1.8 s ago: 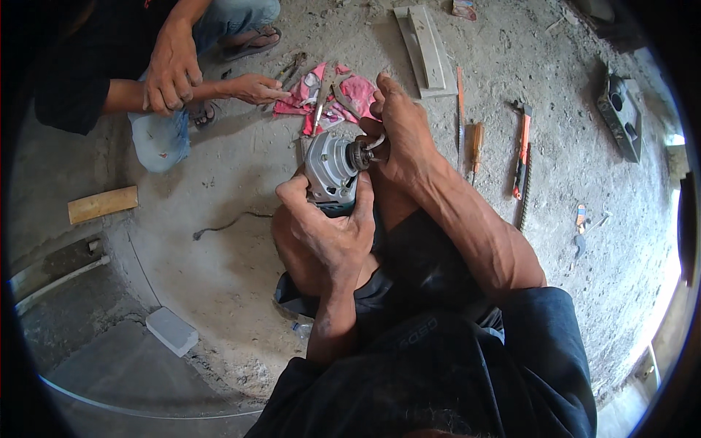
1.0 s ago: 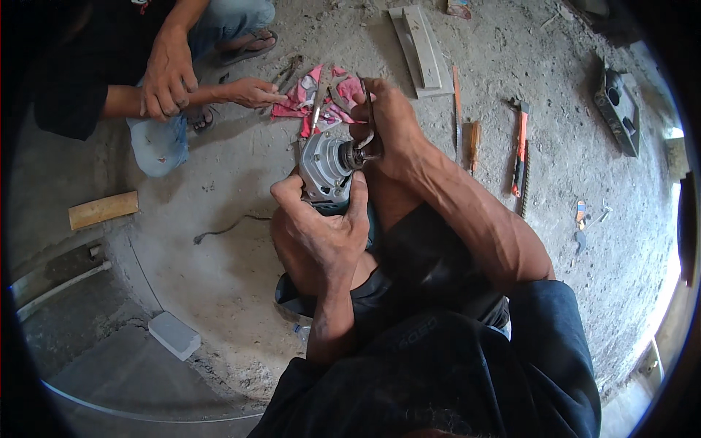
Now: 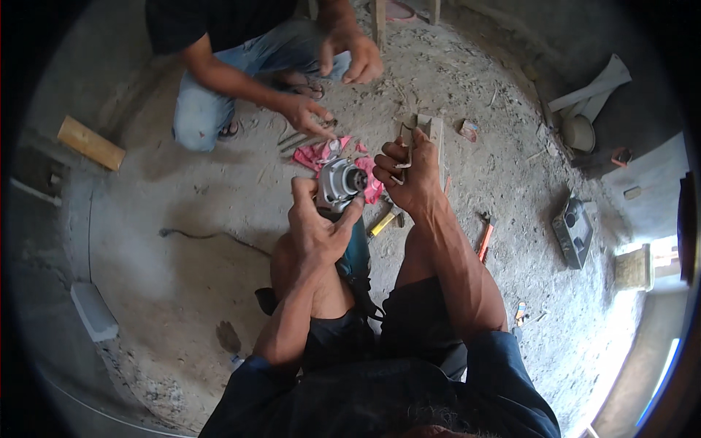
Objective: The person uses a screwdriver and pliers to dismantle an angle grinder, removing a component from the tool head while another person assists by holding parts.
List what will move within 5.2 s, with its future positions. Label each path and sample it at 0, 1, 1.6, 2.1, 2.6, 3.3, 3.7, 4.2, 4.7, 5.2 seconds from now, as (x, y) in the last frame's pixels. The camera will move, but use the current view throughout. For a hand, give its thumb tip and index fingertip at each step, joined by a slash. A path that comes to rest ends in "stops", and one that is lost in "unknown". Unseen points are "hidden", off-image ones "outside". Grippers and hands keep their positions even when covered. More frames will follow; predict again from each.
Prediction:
teal angle grinder: (349, 232) (353, 242) (345, 239) (350, 240) (350, 240) (344, 213) (330, 233) (320, 226) (314, 215) (316, 217)
bent metal rod wrench: (409, 155) (397, 173) (400, 134) (391, 126) (380, 112) stops
left hand: (358, 197)/(323, 188) (361, 205)/(324, 195) (348, 202)/(316, 194) (353, 209)/(317, 201) (349, 204)/(312, 197) (319, 161)/(313, 167) (274, 186)/(302, 171) (270, 191)/(304, 165) (260, 189)/(303, 161) (261, 192)/(305, 162)
right hand: (413, 131)/(401, 141) (395, 134)/(378, 146) (382, 92)/(369, 100) (375, 90)/(364, 94) (385, 105)/(361, 117) (354, 170)/(340, 173) (329, 198)/(311, 208) (296, 232)/(309, 192) (296, 233)/(317, 191) (299, 236)/(322, 186)

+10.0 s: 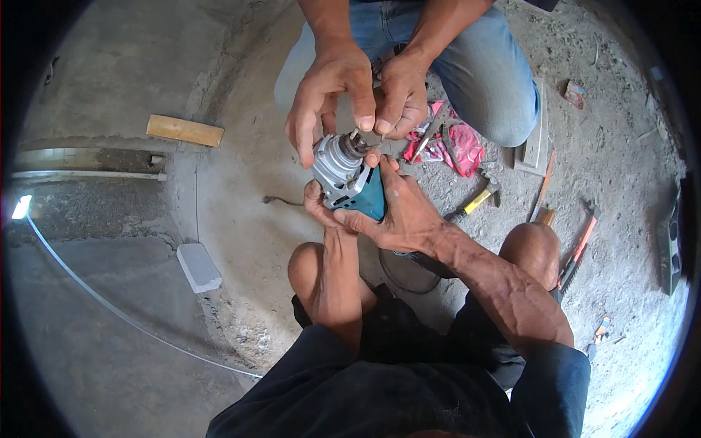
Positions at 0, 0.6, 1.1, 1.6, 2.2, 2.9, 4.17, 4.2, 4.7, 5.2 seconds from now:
left hand: (305, 180)/(347, 140) (309, 175)/(353, 135) (306, 177)/(354, 138) (313, 176)/(345, 151) (312, 177)/(341, 154) (309, 180)/(349, 148) (301, 183)/(354, 155) (301, 184)/(352, 156) (298, 185)/(348, 158) (294, 186)/(343, 157)
right hand: (342, 219)/(375, 164) (344, 214)/(378, 161) (342, 214)/(375, 160) (344, 213)/(374, 164) (343, 212)/(378, 164) (340, 210)/(374, 161) (335, 212)/(364, 158) (334, 213)/(364, 159) (332, 218)/(359, 166) (328, 219)/(356, 168)

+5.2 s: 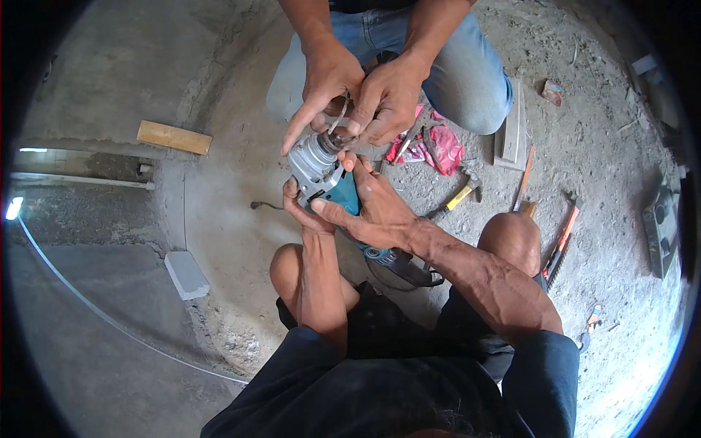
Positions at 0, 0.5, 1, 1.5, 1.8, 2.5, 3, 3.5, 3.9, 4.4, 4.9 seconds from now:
teal angle grinder: (347, 200) (345, 201) (344, 199) (340, 203) (345, 205) (342, 200) (343, 203) (339, 208) (339, 206) (336, 211) (332, 207)
left hand: (283, 180)/(330, 153) (285, 183)/(328, 154) (285, 181)/(324, 157) (277, 181)/(335, 152) (283, 181)/(341, 158) (280, 176)/(339, 151) (277, 176)/(335, 153) (264, 175)/(327, 140) (268, 168)/(336, 138) (261, 178)/(327, 147) (259, 185)/(321, 147)
right hand: (317, 208)/(343, 162) (317, 210)/(342, 161) (317, 207)/(342, 159) (319, 205)/(344, 154) (321, 204)/(346, 162) (318, 197)/(362, 160) (325, 199)/(362, 162) (334, 205)/(361, 167) (346, 230)/(371, 181) (431, 202)/(463, 198) (429, 143)/(433, 141)

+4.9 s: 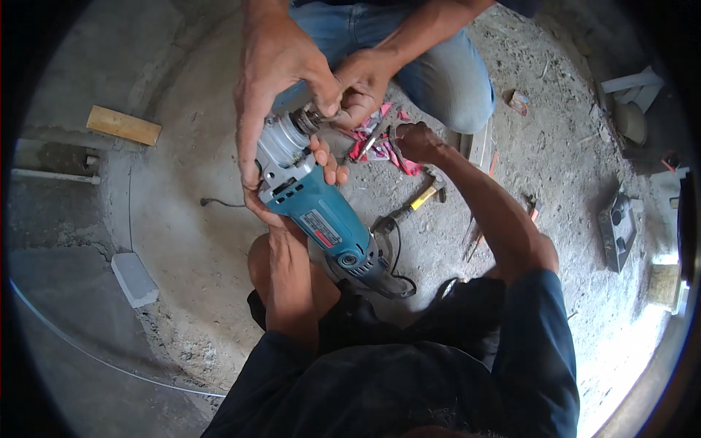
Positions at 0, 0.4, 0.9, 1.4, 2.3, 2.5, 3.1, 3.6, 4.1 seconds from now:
teal angle grinder: (319, 211) (320, 216) (322, 211) (329, 205) (334, 220) (330, 217) (330, 219) (326, 220) (324, 225)
long dark metal pincers: hidden hidden hidden hidden (405, 141) (411, 147) (450, 139) (434, 129) hidden
left hand: (233, 184)/(307, 143) (241, 177)/(315, 146) (245, 172)/(319, 146) (257, 165)/(316, 133) (266, 165)/(327, 138) (264, 164)/(324, 140) (262, 168)/(323, 145) (255, 171)/(324, 148) (251, 176)/(320, 149)
right hand: (395, 143)/(399, 141) (362, 103)/(366, 104) (370, 102)/(372, 109) (380, 95)/(377, 105) (415, 114)/(392, 116) (407, 129)/(394, 138) (433, 134)/(422, 137) (416, 120)/(408, 130) (398, 134)/(390, 81)

